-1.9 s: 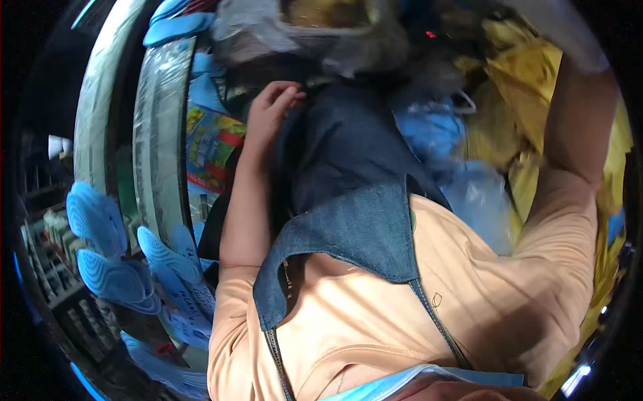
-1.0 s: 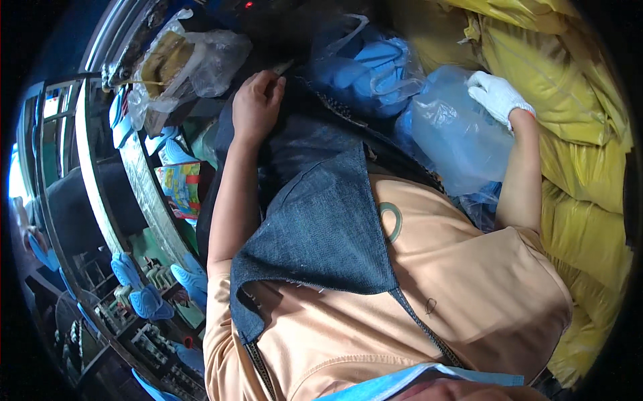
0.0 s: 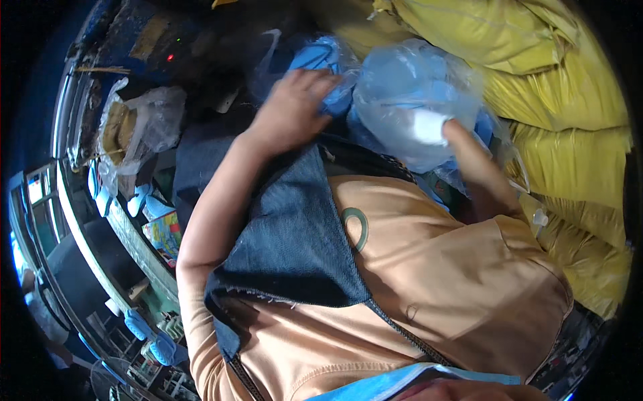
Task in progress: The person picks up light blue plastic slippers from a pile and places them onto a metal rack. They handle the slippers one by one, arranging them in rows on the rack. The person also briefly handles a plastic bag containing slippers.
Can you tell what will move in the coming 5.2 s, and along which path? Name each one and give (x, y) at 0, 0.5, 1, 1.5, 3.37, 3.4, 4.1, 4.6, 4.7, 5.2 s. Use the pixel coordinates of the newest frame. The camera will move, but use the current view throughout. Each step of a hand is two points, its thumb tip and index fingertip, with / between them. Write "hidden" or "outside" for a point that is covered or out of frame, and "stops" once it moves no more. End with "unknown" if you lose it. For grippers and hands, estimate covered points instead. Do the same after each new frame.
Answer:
translucent plastic bag of soles: (414, 102) (408, 106) (408, 105) (410, 106) (417, 116) (417, 116) (407, 111) (409, 109) (411, 108) (419, 108)
stack of light blue soles: hidden hidden (405, 107) (411, 106) (343, 29) (348, 31) (247, 64) (249, 72) (251, 70) (243, 68)
left hand: (325, 114)/(339, 77) (348, 134)/(364, 125) (348, 144)/(363, 136) (348, 138)/(363, 132) (349, 87)/(352, 90) (359, 101)/(357, 109) (186, 53)/(214, 29) (198, 67)/(215, 51) (199, 66)/(216, 51) (186, 64)/(208, 45)
right hand: (398, 131)/(390, 122) (421, 89)/(405, 92) (431, 97)/(421, 79) (435, 95)/(428, 85) (415, 52)/(412, 12) (419, 48)/(414, 9) (411, 82)/(404, 76) (411, 61)/(406, 50) (412, 60)/(406, 49) (438, 74)/(417, 59)

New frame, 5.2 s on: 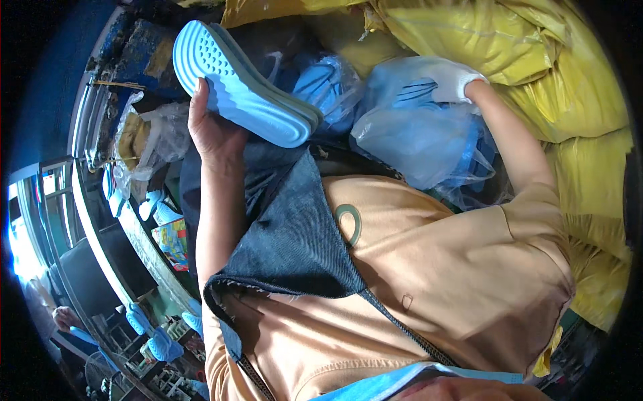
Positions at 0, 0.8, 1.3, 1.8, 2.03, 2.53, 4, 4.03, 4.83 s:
translucent plastic bag of soles: (417, 125) (339, 153) (339, 153) hidden hidden hidden hidden hidden hidden
stack of light blue soles: (244, 88) (190, 144) (157, 223) (170, 272) (174, 261) (160, 275) stops
stack of light blue soles: (417, 93) (192, 81) (158, 180) (152, 233) (153, 226) (143, 245) stops
light blue slipper sole: hidden hidden hidden hidden hidden hidden (78, 96) (65, 110) (48, 242)
left hand: (194, 83)/(213, 67) (169, 144)/(185, 99) (149, 226)/(146, 196) (163, 280)/(163, 277) (162, 266)/(169, 276) (157, 271)/(156, 280) (143, 219)/(145, 240) stops
right hand: (435, 91)/(415, 76) (196, 79)/(211, 87) (141, 174)/(156, 184) (133, 240)/(139, 230) (141, 235)/(133, 222) (135, 199)/(127, 196) (62, 95)/(64, 96) (49, 108)/(52, 107) (42, 248)/(37, 240)

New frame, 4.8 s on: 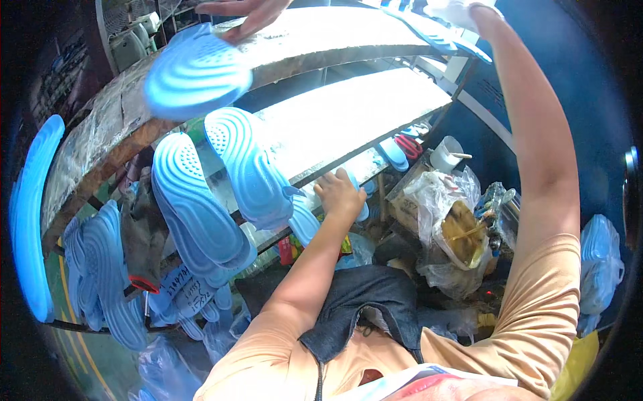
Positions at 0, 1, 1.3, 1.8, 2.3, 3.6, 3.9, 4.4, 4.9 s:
light blue slipper sole: (352, 192) (477, 271) (489, 251) (515, 225) (511, 78) hidden hidden hidden (404, 26)
light blue slipper sole: hidden hidden hidden (288, 186) (305, 205) (464, 262) (492, 263) (514, 227) (517, 115)
left hand: (361, 189)/(337, 175) (477, 278)/(498, 249) (481, 250)/(492, 253) (317, 200)/(285, 185) (307, 205)/(279, 184) (448, 268)/(471, 244) (490, 251)/(501, 261) (364, 190)/(344, 171) (352, 192)/(334, 174)
right hand: (432, 16)/(432, 8) (559, 198)/(560, 172) (542, 204)/(541, 186) (523, 200)/(516, 193) (524, 67)/(511, 57) (562, 163)/(555, 146) (550, 193)/(545, 178) (532, 206)/(525, 203) (540, 104)/(531, 99)

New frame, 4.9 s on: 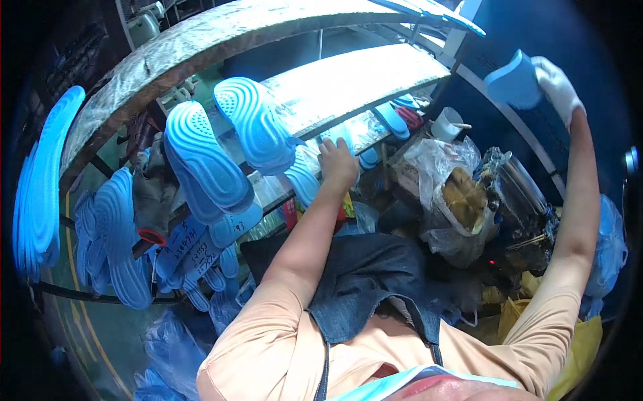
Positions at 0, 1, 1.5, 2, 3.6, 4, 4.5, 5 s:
light blue slipper sole: (514, 82) (348, 1) stops
light blue slipper sole: (339, 145) (362, 149) (491, 234) (505, 195) (286, 5) stops
light blue slipper sole: hidden hidden hidden hidden (318, 191) (419, 190) (497, 222) (516, 192)
left hand: (358, 159)/(341, 142) (352, 152)/(363, 135) (487, 221)/(502, 223) (367, 174)/(349, 157) (306, 159)/(299, 147) (410, 202)/(428, 161) (493, 215)/(500, 222) (371, 162)/(355, 143)
right hand: (537, 74)/(528, 70) (467, 13)/(455, 1) (554, 163)/(550, 148) (525, 168)/(516, 164) outside (551, 99)/(540, 89) (543, 164)/(538, 154) (525, 172)/(520, 170)

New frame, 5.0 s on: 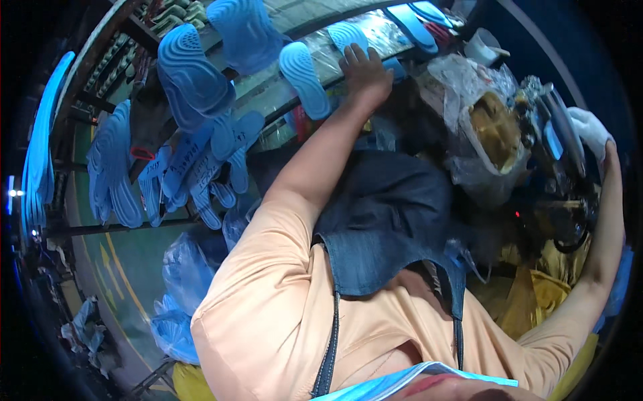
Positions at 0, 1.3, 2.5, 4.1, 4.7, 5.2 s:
light blue slipper sole: (553, 140) outside hidden outside stops
light blue slipper sole: (351, 45) (366, 63) (524, 197) (572, 37) (94, 34) (94, 38)
left hand: (388, 73)/(370, 53) (366, 60)/(370, 44) (487, 237)/(523, 171) (328, 79)/(313, 67) (324, 82)/(311, 66) (320, 71)/(311, 61)
right hand: (565, 121)/(560, 118) outside (530, 194)/(518, 180) unknown

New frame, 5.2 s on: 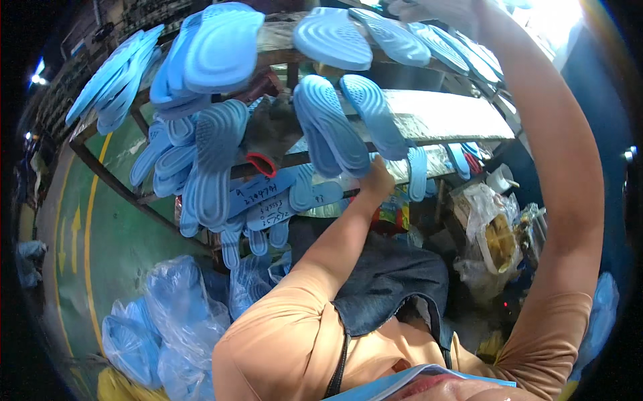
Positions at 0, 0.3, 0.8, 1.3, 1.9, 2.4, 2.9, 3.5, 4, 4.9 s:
light blue slipper sole: (376, 162) (437, 193) (515, 266) (522, 244) (528, 141) (491, 125) (495, 119) (495, 119) (495, 119) hidden
light blue slipper sole: (417, 172) (417, 172) (417, 172) (417, 172) (418, 165) (419, 168) (425, 163) (527, 263) (527, 249) (489, 120)
left hand: (385, 170)/(380, 160) (427, 190)/(444, 185) (514, 252)/(523, 264) (441, 205)/(439, 190) (423, 186)/(417, 163) (422, 189)/(418, 168) (421, 179)/(419, 160) (515, 262)/(524, 262) (468, 249)/(467, 253) (454, 233)/(456, 234)
right hand: (405, 16)/(399, 16) (558, 136)/(552, 119) (566, 224)/(565, 213) (550, 233)/(545, 228) (550, 138)/(547, 137) (488, 123)/(496, 126) (512, 129)/(516, 123) (568, 220)/(573, 209) (552, 227)/(549, 222) (495, 111)/(495, 124)

